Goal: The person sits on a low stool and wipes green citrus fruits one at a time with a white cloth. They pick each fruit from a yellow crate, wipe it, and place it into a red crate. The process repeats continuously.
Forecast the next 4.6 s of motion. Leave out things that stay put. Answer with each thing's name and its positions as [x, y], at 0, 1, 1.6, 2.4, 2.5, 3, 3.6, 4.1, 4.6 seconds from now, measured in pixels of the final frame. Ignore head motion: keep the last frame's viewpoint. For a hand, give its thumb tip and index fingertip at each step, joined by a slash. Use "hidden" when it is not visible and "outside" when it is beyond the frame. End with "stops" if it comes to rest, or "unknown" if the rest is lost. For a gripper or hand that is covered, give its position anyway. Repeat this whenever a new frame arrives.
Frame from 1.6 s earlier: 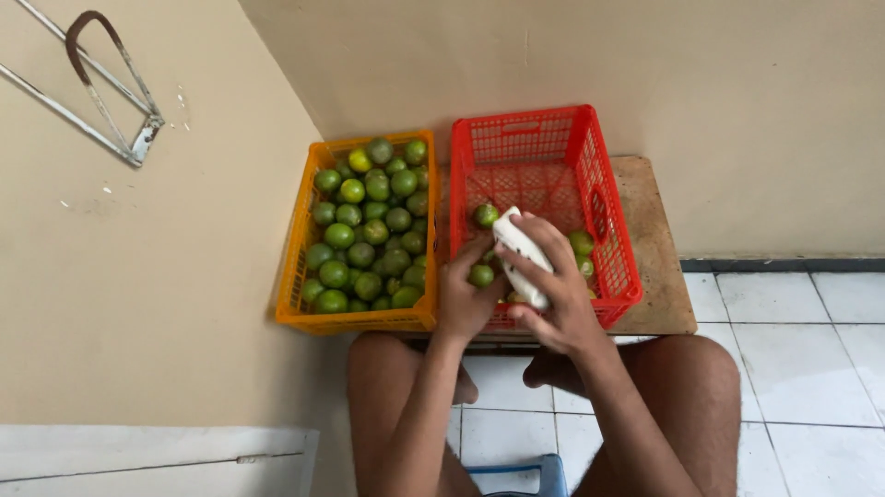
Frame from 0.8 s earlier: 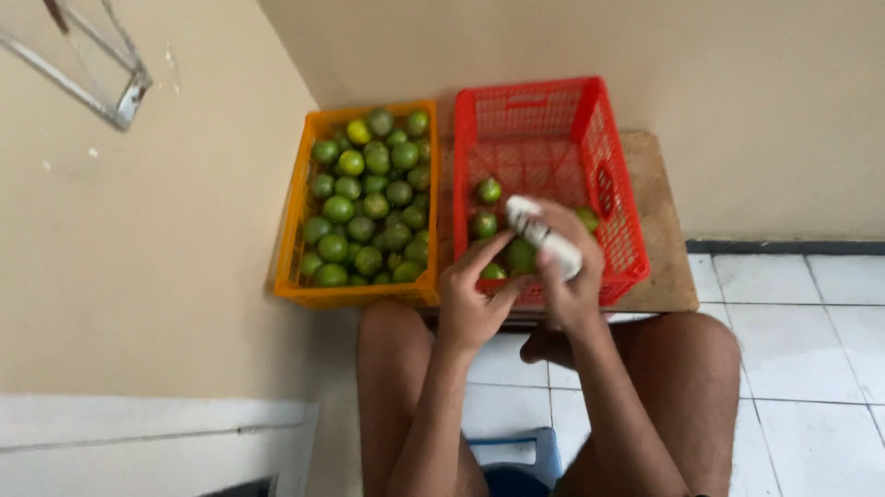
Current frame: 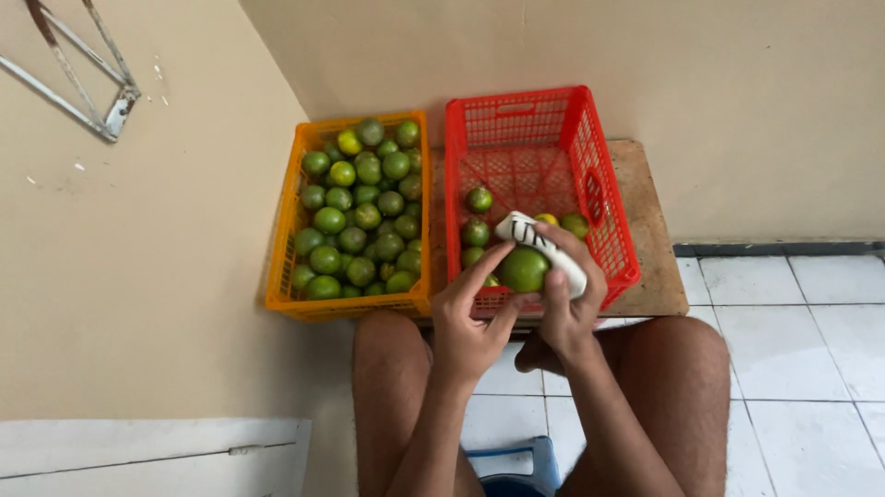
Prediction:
white cloth with black lettering: [543, 251] [548, 272] [556, 262] [539, 281] [554, 268] [551, 267] [546, 275] [547, 263] [544, 272]
green citrus fruit with yellow patch: [523, 269] [519, 272] [526, 282] [517, 282] [524, 285] [524, 287] [518, 279] stops
left hand: [523, 285]/[509, 237] [534, 290]/[512, 242] [539, 300]/[517, 249] [525, 298]/[509, 257] [536, 303]/[517, 258] [541, 311]/[514, 258] [536, 298]/[516, 253] [530, 298]/[507, 251] [527, 298]/[506, 251]
right hand: [557, 276]/[541, 231] [540, 319]/[529, 259] [562, 288]/[543, 248] [522, 310]/[514, 273] [558, 292]/[537, 252] [558, 294]/[541, 252] [537, 305]/[529, 261] [548, 299]/[554, 226] [546, 298]/[540, 249]

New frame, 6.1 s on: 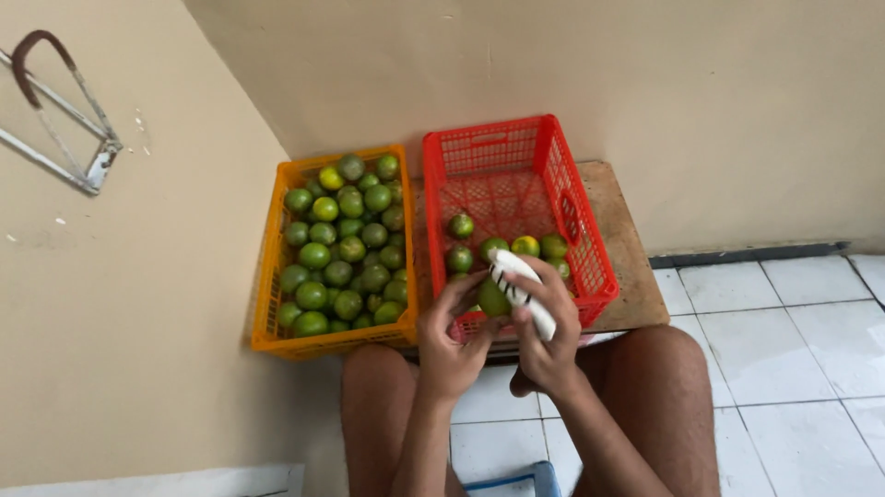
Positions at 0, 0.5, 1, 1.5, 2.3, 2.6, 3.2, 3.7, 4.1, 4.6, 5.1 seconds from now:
white cloth with black lettering: [523, 291] [519, 280] [523, 292] [524, 284] [524, 287] [526, 285] [534, 272] [519, 299] [518, 307] [505, 303] [471, 249]
green citrus fruit with yellow patch: [496, 295] [497, 291] [497, 296] [500, 297] [501, 307] [504, 306] [498, 300] [488, 297] [493, 303] [485, 287] [493, 243]
left hand: [503, 312]/[488, 275] [510, 309]/[490, 269] [508, 316]/[489, 275] [514, 315]/[496, 270] [518, 325]/[492, 279] [518, 326]/[495, 281] [522, 324]/[489, 275] [507, 327]/[477, 278] [451, 310]/[444, 270] [455, 277]/[489, 272] [466, 261]/[467, 221]
right hand: [523, 311]/[508, 277] [505, 308]/[509, 250] [525, 312]/[509, 271] [515, 292]/[513, 265] [534, 304]/[511, 272] [533, 305]/[514, 273] [534, 275]/[521, 247] [492, 324]/[491, 267] [501, 331]/[500, 274] [490, 308]/[493, 263] [488, 264]/[500, 224]

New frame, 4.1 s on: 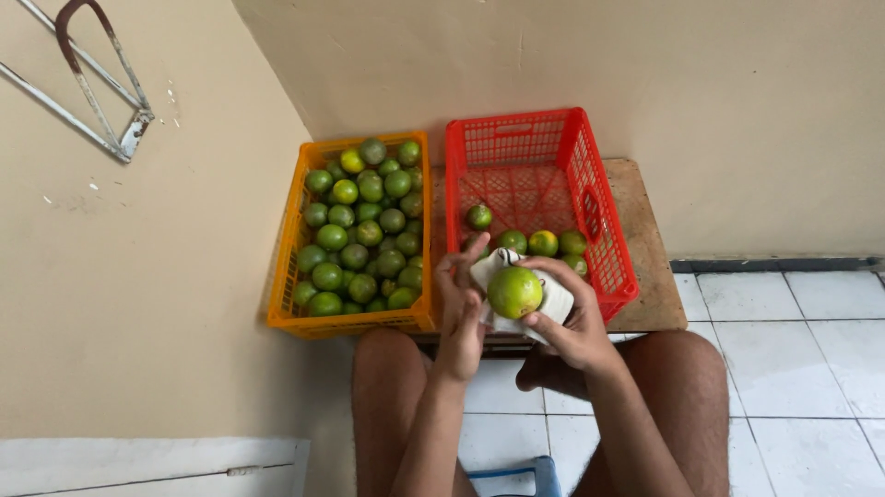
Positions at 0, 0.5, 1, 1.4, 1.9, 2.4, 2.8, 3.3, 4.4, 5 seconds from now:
white cloth with black lettering: [539, 297] [526, 292] [495, 236] [500, 223] [488, 218] [491, 213] [485, 211] [491, 221] [477, 212] [475, 203]
green citrus fruit with yellow patch: [514, 291] [508, 274] [516, 232] hidden hidden hidden [515, 228] hidden [497, 224] [506, 219]
left hand: [473, 294]/[467, 255] [477, 263]/[511, 260] [489, 248]/[493, 206] [507, 249]/[542, 231] [472, 234]/[516, 211] [499, 244]/[532, 230] [474, 235]/[518, 213] [485, 247]/[527, 231] [456, 238]/[493, 198] [475, 226]/[510, 209]
right hand: [520, 320]/[522, 263] [512, 295]/[518, 251] [510, 253]/[524, 213] [507, 251]/[505, 216] [500, 243]/[498, 204] [503, 236]/[507, 187] [498, 245]/[505, 206] [494, 243]/[501, 197] [484, 238]/[494, 200] [487, 234]/[495, 193]

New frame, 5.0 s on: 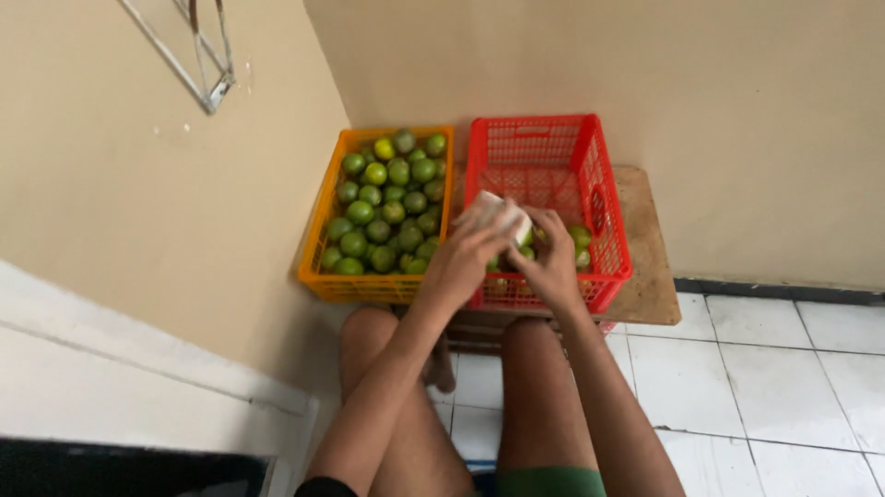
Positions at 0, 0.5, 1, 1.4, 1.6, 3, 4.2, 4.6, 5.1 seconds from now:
white cloth with black lettering: [498, 217] [495, 224] [498, 216] [524, 229] [521, 238] [522, 235] [538, 242] [528, 238] [512, 241]
green citrus fruit with yellow patch: [524, 235] [511, 235] [507, 240] [515, 239] hidden [503, 246] [484, 246] [480, 258] [473, 255]
left hand: [495, 237]/[529, 225] [482, 246]/[502, 208] [511, 258]/[511, 212] [534, 258]/[515, 210] [523, 266]/[510, 223] [516, 264]/[500, 216] [495, 253]/[490, 222] [509, 254]/[502, 251] [512, 256]/[496, 258]
right hand: [506, 246]/[516, 210] [506, 255]/[523, 215] [514, 250]/[522, 224] [543, 232]/[532, 214] [537, 252]/[522, 240] [521, 259]/[522, 230] [528, 251]/[557, 204] [509, 258]/[552, 207] [515, 266]/[523, 232]

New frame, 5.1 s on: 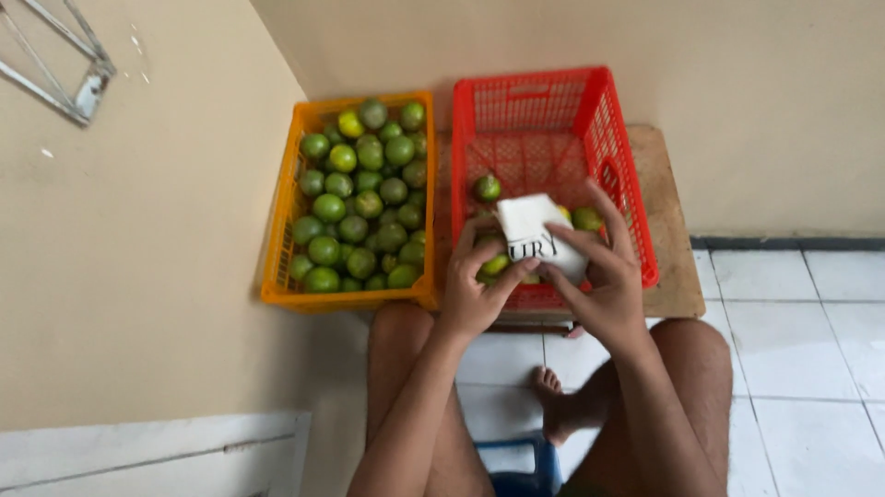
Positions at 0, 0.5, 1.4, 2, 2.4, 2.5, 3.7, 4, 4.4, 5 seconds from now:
white cloth with black lettering: [539, 236] [544, 262] [555, 245] [555, 246] [567, 237] [567, 235] [573, 238] [628, 221] [658, 204] [617, 210]
green citrus fruit with yellow patch: [491, 255] [492, 260] [526, 251] [527, 240] [536, 239] [535, 237] [541, 246] [514, 223] [512, 189] [509, 168]
left hand: [542, 257]/[520, 258] [528, 257]/[518, 250] [528, 256]/[521, 227] [537, 257]/[521, 216] [541, 259]/[521, 216] [542, 259]/[518, 213] [545, 265]/[527, 215] [516, 241]/[496, 201] [509, 211]/[495, 168] [504, 177]/[504, 157]
right hand: [543, 265]/[553, 224] [532, 287]/[548, 241] [550, 277]/[534, 239] [544, 269]/[527, 249] [562, 255]/[557, 216] [559, 254]/[559, 213] [580, 247]/[573, 208] [660, 224]/[675, 201] [662, 214]/[705, 188] [609, 223]/[641, 189]

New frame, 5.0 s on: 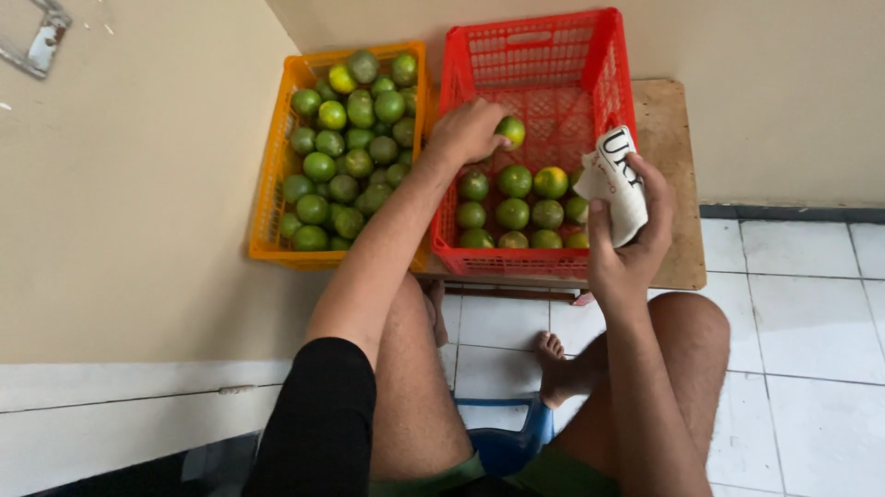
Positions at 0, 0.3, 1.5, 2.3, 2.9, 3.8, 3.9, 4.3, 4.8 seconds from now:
white cloth with black lettering: [614, 184] [613, 181] [599, 181] [615, 178] [606, 181] [590, 187] [588, 186] [576, 166] [563, 180]
green citrus fruit with yellow patch: [509, 133] [518, 149] [514, 149] stops
left hand: [507, 142]/[509, 120] [524, 148]/[523, 140] [501, 152]/[520, 136] [505, 147]/[515, 137] [399, 164]/[385, 124] [367, 195]/[376, 182] [370, 197]/[378, 186] [385, 201]/[393, 186] [411, 196]/[407, 171]
right hand: [605, 197]/[642, 160] [601, 195]/[637, 159] [590, 197]/[616, 161] [617, 190]/[639, 153] [608, 195]/[626, 155] [595, 200]/[602, 159] [595, 203]/[597, 161] [580, 189]/[581, 140] [567, 208]/[566, 164]

